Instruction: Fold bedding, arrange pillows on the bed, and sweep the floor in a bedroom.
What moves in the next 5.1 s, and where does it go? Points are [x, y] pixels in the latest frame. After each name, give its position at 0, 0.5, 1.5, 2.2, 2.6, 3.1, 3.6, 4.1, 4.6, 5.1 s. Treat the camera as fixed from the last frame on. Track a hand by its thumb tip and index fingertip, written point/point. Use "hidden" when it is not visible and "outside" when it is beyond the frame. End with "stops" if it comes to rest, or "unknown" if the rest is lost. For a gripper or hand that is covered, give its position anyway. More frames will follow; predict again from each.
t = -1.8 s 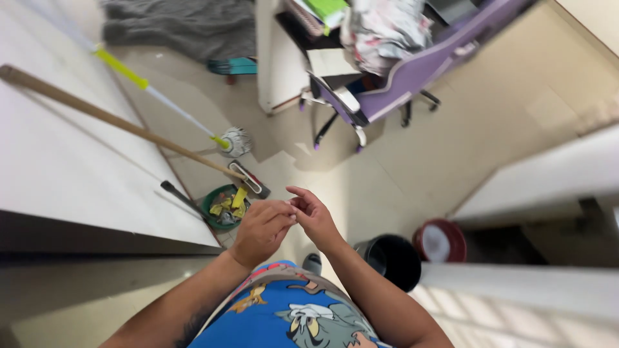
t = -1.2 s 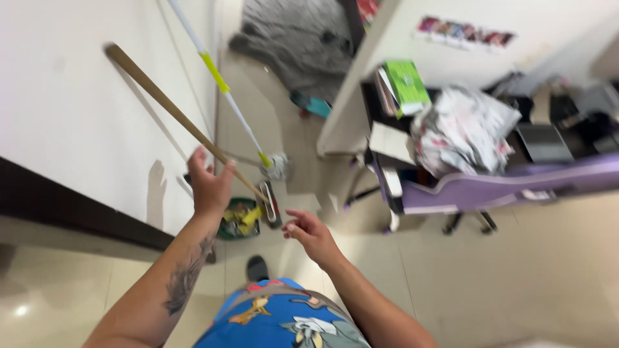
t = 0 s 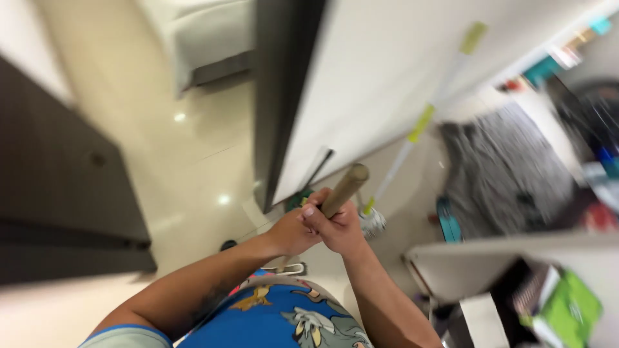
wooden-handled broom: [314, 220] [206, 136] [186, 35] outside outside outside outside outside outside outside
left hand: [328, 232]/[328, 218] [209, 150]/[205, 134] [130, 48]/[131, 51] outside outside outside outside outside outside outside
right hand: [306, 210]/[309, 212] [175, 106]/[182, 114] outside outside outside outside outside outside outside outside

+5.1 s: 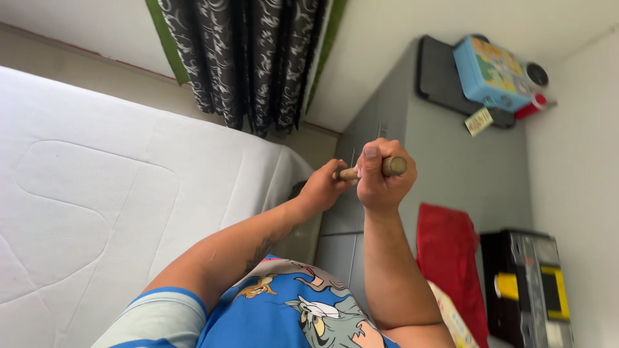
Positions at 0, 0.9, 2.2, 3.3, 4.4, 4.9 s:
wooden-handled broom: [346, 175] [309, 23] [187, 2] outside outside outside
left hand: [352, 182]/[348, 169] [312, 45]/[304, 42] [207, 11]/[182, 4] outside outside outside
right hand: [372, 147]/[368, 162] outside outside outside outside outside

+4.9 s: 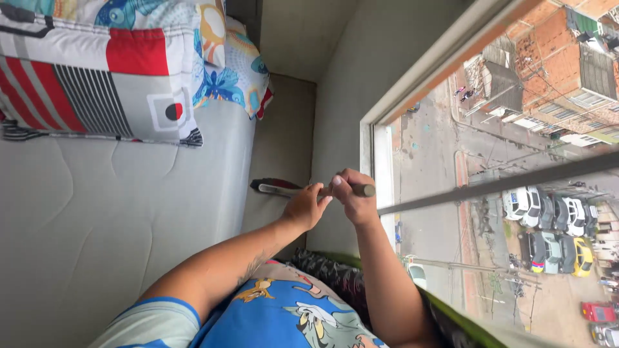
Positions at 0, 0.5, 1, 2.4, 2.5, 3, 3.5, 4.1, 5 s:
wooden-handled broom: [321, 191] [326, 131] [322, 82] [301, 19] [305, 17] [312, 12] [328, 21] [322, 43] [323, 54]
left hand: [329, 196]/[321, 183] [336, 148]/[327, 150] [335, 103]/[331, 100] [302, 48]/[302, 46] [306, 49]/[307, 47] [310, 42]/[314, 38] [327, 54]/[328, 44] [320, 75]/[323, 63] [319, 85]/[321, 72]
right hand: [336, 177]/[338, 190] [342, 103]/[347, 123] [326, 71]/[336, 80] outside outside outside outside/[352, 0] [328, 27]/[333, 27] [327, 39]/[336, 39]

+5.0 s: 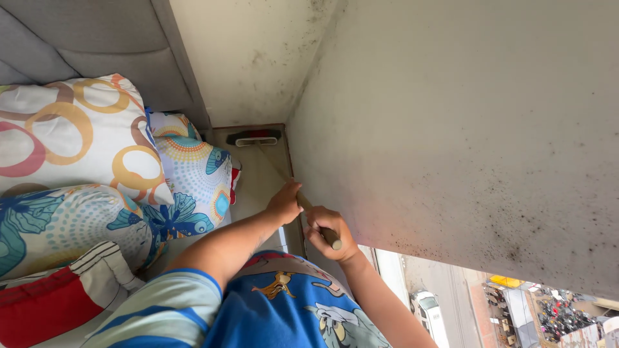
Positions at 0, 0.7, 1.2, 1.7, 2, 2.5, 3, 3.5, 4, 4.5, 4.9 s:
wooden-handled broom: [300, 197] [308, 186] [311, 189] [305, 183] [305, 190] [316, 201] [294, 204] [334, 215] [303, 188] [318, 212] [312, 179]
left hand: [300, 205]/[298, 183] [307, 185]/[308, 180] [306, 194]/[309, 189] [298, 188]/[304, 181] [303, 196]/[304, 186] [311, 199]/[311, 200] [291, 208]/[292, 194] [332, 212]/[325, 210] [298, 196]/[300, 177] [316, 213]/[314, 209] [309, 180]/[310, 175]
right hand: [310, 233]/[322, 234] [321, 225]/[336, 224] [322, 219]/[333, 223] [313, 224]/[329, 224] [311, 223]/[324, 226] [332, 228]/[349, 231] [320, 242]/[335, 241] [372, 246]/[379, 242] [317, 218]/[329, 220] [335, 224]/[344, 233] [330, 197]/[341, 209]

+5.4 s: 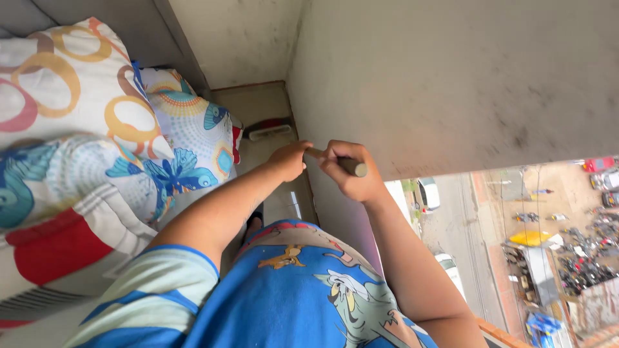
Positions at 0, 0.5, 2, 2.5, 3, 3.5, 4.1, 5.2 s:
wooden-handled broom: [311, 152] [334, 208] [352, 189] [303, 166] [327, 203] [340, 266] [324, 235] [313, 235]
left hand: [303, 165]/[309, 145] [331, 201]/[325, 195] [353, 186]/[342, 183] [293, 187]/[300, 152] [327, 201]/[321, 193] [337, 249]/[334, 239] [318, 222]/[321, 202] [309, 218]/[307, 213]
right hand: [323, 162]/[339, 169] [347, 232]/[369, 239] [399, 214]/[407, 216] [315, 201]/[325, 210] [341, 218]/[349, 228] [363, 312]/[374, 318] [345, 290]/[358, 293] [342, 277]/[345, 288]

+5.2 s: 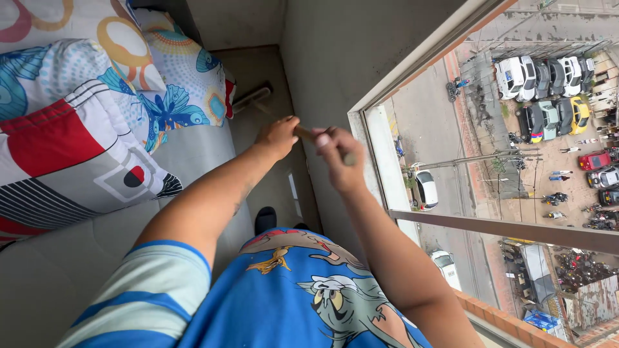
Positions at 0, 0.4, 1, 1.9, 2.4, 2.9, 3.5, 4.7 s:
wooden-handled broom: [298, 130] [302, 164] [363, 230] [334, 234] [349, 242] [331, 213] [343, 261] [363, 267]
left hand: [297, 133]/[295, 128] [292, 175]/[295, 161] [360, 223]/[348, 205] [327, 226]/[328, 217] [340, 227]/[337, 219] [332, 216]/[326, 191] [337, 245]/[336, 240] [362, 255]/[345, 230]
right hand: [321, 139]/[325, 156] [339, 179]/[359, 182] [397, 270]/[421, 276] [350, 272]/[364, 287] [380, 298]/[402, 307] [351, 252]/[361, 265] [362, 309]/[384, 325] [409, 336]/[432, 336]

